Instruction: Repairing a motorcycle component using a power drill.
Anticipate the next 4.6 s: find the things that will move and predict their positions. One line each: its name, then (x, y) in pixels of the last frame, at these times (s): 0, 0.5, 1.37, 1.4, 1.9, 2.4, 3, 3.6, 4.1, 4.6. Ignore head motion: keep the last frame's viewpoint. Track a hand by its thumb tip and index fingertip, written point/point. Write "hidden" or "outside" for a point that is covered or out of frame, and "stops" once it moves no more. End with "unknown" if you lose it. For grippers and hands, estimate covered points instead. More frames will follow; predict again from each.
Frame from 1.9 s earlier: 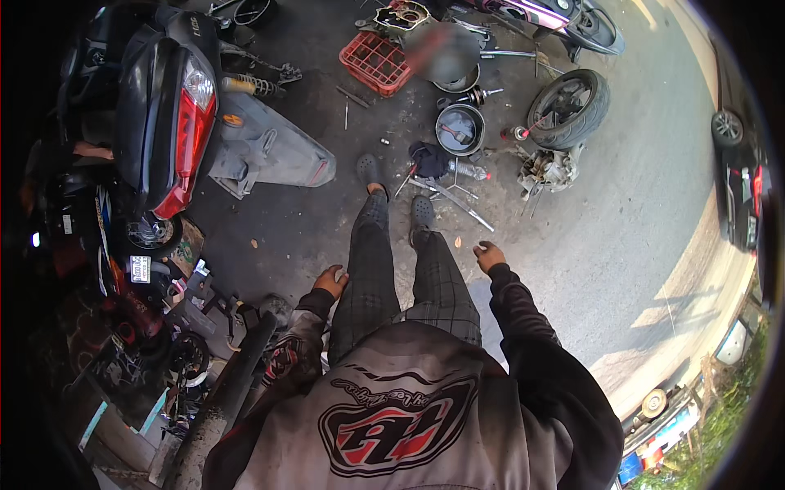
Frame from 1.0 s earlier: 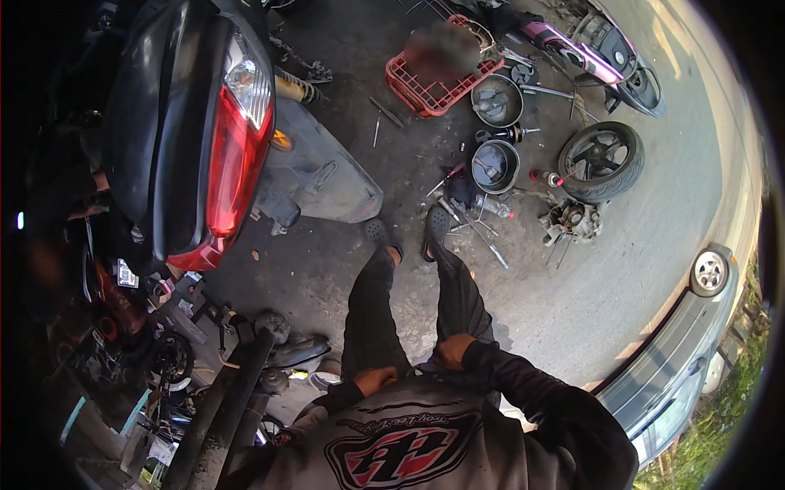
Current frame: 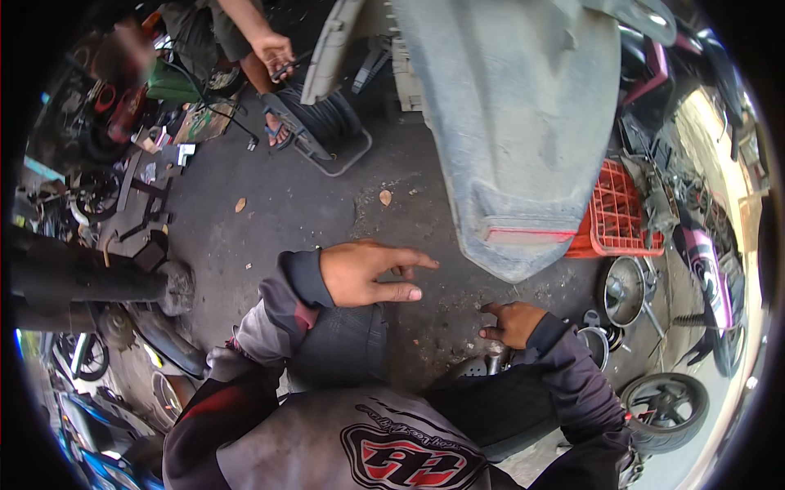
green corded power drill: (175, 83) (175, 83) (296, 199) (296, 200) (194, 263) (315, 219) (420, 230) (429, 182) (455, 173) (493, 250)
left hand: (416, 298)/(431, 263) (211, 151)/(208, 149) (284, 206)/(275, 186) (283, 210)/(273, 188) (181, 274)/(173, 255) (288, 223)/(295, 214) (327, 234)/(329, 235) (302, 216)/(318, 208) (283, 182)/(290, 184) (348, 308)/(345, 298)
right hand: (481, 334)/(487, 312) (483, 349)/(488, 330) (367, 223)/(351, 235) (374, 213)/(353, 229) (295, 130)/(287, 120) (380, 279)/(395, 273) (404, 217)/(410, 209) (397, 189)/(404, 180) (429, 193)/(431, 177) (454, 208)/(451, 189)

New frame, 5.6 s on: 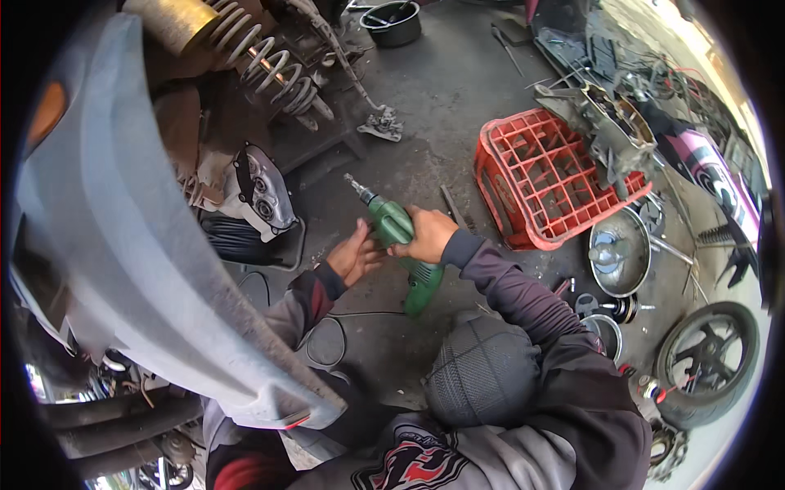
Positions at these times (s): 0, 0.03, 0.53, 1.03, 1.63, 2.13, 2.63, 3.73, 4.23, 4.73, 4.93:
green corded power drill: (399, 233) (394, 233) (352, 228) (267, 105) (214, 88) (211, 98) (232, 121) (200, 91) (214, 174) (189, 137) (181, 140)
left hand: (361, 228)/(380, 234) (365, 214)/(388, 223) (308, 187)/(346, 195) (111, 179)/(137, 131) (156, 120)/(155, 107) (130, 182)/(126, 160) (231, 199)/(252, 198) (164, 166)/(223, 145) (175, 165)/(175, 151) (184, 164)/(173, 156) (154, 171)/(163, 154)
right hand: (394, 255)/(406, 215) (389, 255)/(403, 214) (375, 296)/(365, 232) (284, 141)/(296, 129) (220, 120)/(243, 114) (219, 122)/(235, 114) (240, 146)/(253, 134) (236, 121)/(238, 116) (231, 199)/(215, 151) (214, 174)/(207, 127) (213, 176)/(198, 123)

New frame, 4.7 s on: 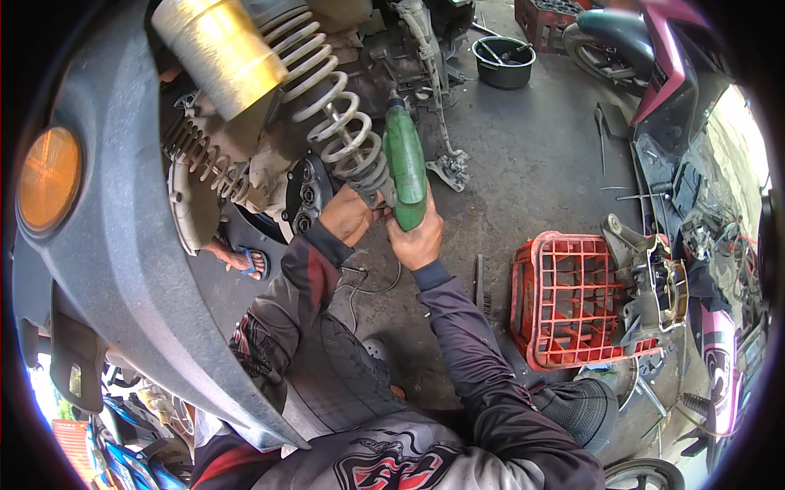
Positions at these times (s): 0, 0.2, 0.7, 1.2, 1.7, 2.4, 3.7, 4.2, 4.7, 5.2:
green corded power drill: (405, 162) (397, 157) (390, 154) (386, 157) (390, 156) (396, 160) (412, 126) (421, 121) (423, 115) (422, 104)
left hand: (381, 182)/(379, 153) (357, 159)/(375, 144) (370, 162)/(378, 138) (367, 161)/(373, 139) (378, 156)/(371, 131) (385, 168)/(376, 139) (369, 233)/(362, 206) (377, 246)/(369, 221) (384, 244)/(377, 220) (393, 244)/(385, 220)
right hand: (392, 209)/(422, 172) (389, 210)/(420, 162) (373, 206)/(415, 162) (368, 207)/(411, 166) (370, 205)/(418, 163) (378, 209)/(423, 166) (402, 180)/(444, 133) (410, 168)/(445, 127) (415, 165)/(439, 124) (415, 155)/(441, 113)

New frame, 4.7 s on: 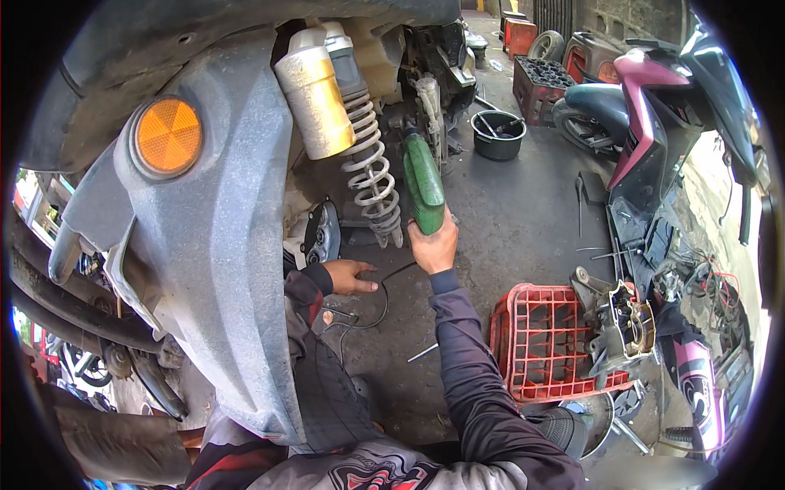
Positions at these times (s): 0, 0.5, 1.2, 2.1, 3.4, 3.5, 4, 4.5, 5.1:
green corded power drill: (424, 181) (424, 172) (423, 136) (416, 161) (417, 198) (418, 202) (418, 200) (418, 191) (424, 180)
left hand: (378, 289)/(374, 269) (387, 288)/(380, 270) (384, 289)/(380, 268) (385, 290)/(380, 266) (363, 213)/(383, 207) (369, 217)/(390, 213) (367, 224)/(392, 213) (365, 230)/(395, 212) (367, 226)/(401, 208)
right hand: (414, 222)/(436, 190) (415, 214)/(439, 181) (412, 164)/(430, 147) (401, 204)/(442, 168) (396, 241)/(437, 209) (397, 242)/(439, 212) (400, 240)/(443, 207) (405, 234)/(438, 199) (411, 222)/(435, 189)

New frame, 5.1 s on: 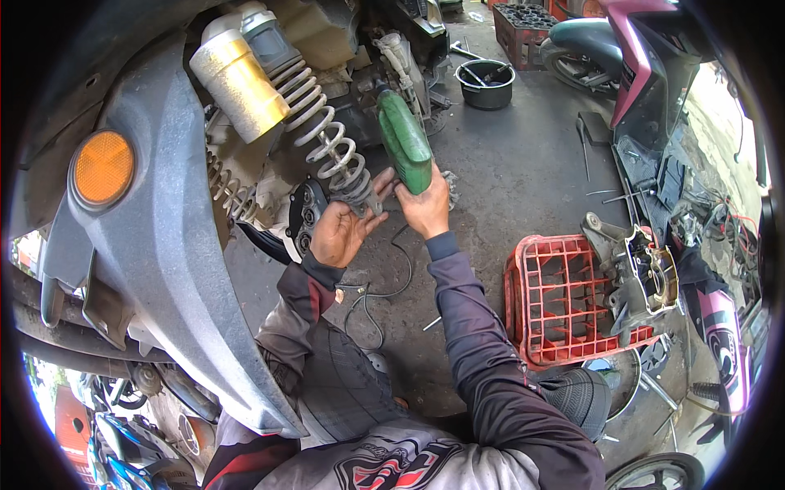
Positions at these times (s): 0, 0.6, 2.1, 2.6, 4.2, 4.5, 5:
green corded power drill: (405, 140) (401, 151) (406, 165) (397, 173) (403, 175) (398, 170) (395, 170)
left hand: (348, 199)/(381, 173) (346, 194)/(378, 170) (346, 193)/(381, 181) (335, 195)/(363, 181) (358, 205)/(381, 194) (354, 206)/(375, 199) (351, 209)/(373, 200)
right hand: (398, 186)/(418, 147) (395, 200)/(421, 157) (396, 210)/(419, 174) (384, 220)/(413, 180) (393, 218)/(422, 180) (390, 214)/(417, 176) (387, 214)/(418, 175)

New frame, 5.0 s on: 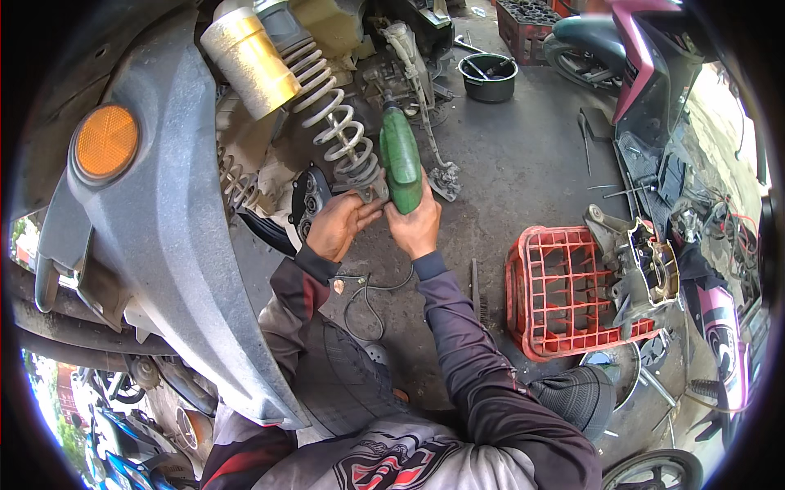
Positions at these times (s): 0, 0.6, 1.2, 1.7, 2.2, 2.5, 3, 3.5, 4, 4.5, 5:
left hand: (355, 196)/(378, 188) (358, 197)/(377, 179) (359, 195)/(378, 180) (363, 199)/(381, 187) (360, 200)/(375, 191) (358, 198)/(374, 189) (351, 201)/(366, 192) (359, 201)/(376, 185) (360, 203)/(375, 188) (366, 204)/(377, 191) (372, 208)/(386, 184)

